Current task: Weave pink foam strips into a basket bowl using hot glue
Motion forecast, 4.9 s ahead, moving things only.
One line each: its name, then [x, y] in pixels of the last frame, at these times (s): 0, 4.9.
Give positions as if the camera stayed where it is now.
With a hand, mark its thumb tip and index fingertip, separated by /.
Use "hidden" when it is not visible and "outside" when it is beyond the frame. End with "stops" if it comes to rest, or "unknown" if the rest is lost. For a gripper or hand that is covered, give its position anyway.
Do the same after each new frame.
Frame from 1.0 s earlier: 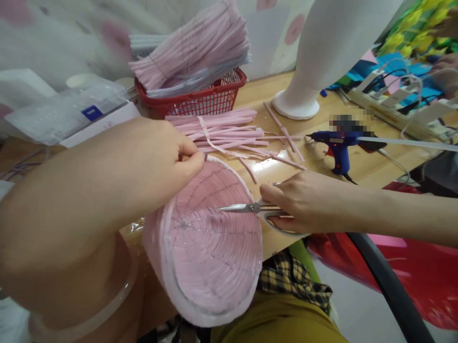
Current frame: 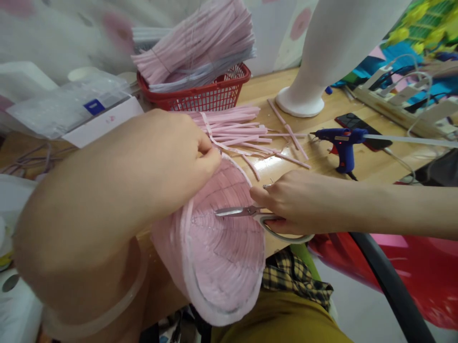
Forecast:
scissors with pale handles: [259, 212] [296, 169]
right hand: [266, 216]/[264, 203] [239, 214]/[233, 225]

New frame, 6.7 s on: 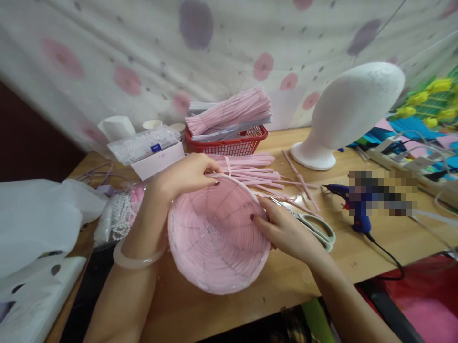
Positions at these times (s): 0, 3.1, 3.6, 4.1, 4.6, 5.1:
pink woven basket bowl: [218, 235] hidden [255, 244] [260, 243] [265, 242] [264, 243]
scissors with pale handles: [301, 215] [295, 250] [289, 255] [286, 253] [285, 249] [283, 249]
right hand: [257, 216]/[254, 219] [305, 263]/[314, 263] [297, 271]/[306, 271] [292, 272]/[294, 270] [293, 263]/[292, 265] [287, 263]/[288, 264]

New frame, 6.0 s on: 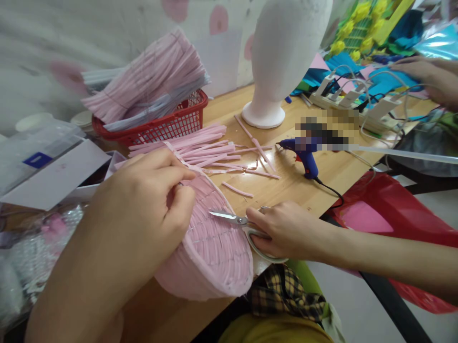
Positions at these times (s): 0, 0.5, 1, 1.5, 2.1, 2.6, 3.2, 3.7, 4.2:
pink woven basket bowl: [208, 238] [188, 243] [196, 248] [198, 244] [199, 245] [200, 243] [200, 241] [199, 236] [197, 233]
scissors with pale handles: [245, 224] [267, 192] [259, 193] stops
left hand: [180, 180]/[196, 183] [182, 175]/[208, 175] [197, 177]/[223, 179] [193, 176]/[220, 176] [198, 177]/[222, 178] stops
right hand: [255, 233]/[256, 227] [276, 196]/[283, 200] [226, 212]/[224, 216] [227, 204]/[225, 207] [225, 212]/[225, 213] [225, 211]/[227, 210] [226, 205]/[225, 209] [225, 202]/[224, 205] [226, 199]/[222, 203]

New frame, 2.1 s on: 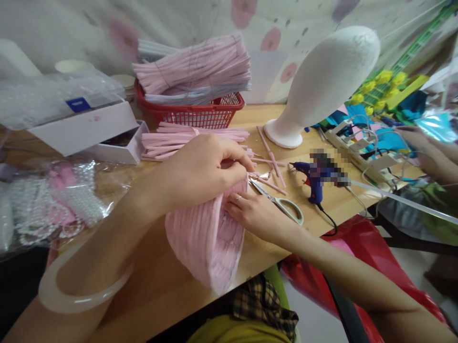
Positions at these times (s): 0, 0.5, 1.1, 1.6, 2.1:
pink woven basket bowl: [206, 233] [208, 232] [207, 230] [207, 225] [206, 222]
right hand: [231, 211]/[230, 212] [231, 210]/[233, 210] [233, 204]/[230, 208] [233, 201]/[230, 204] [235, 198]/[229, 202]

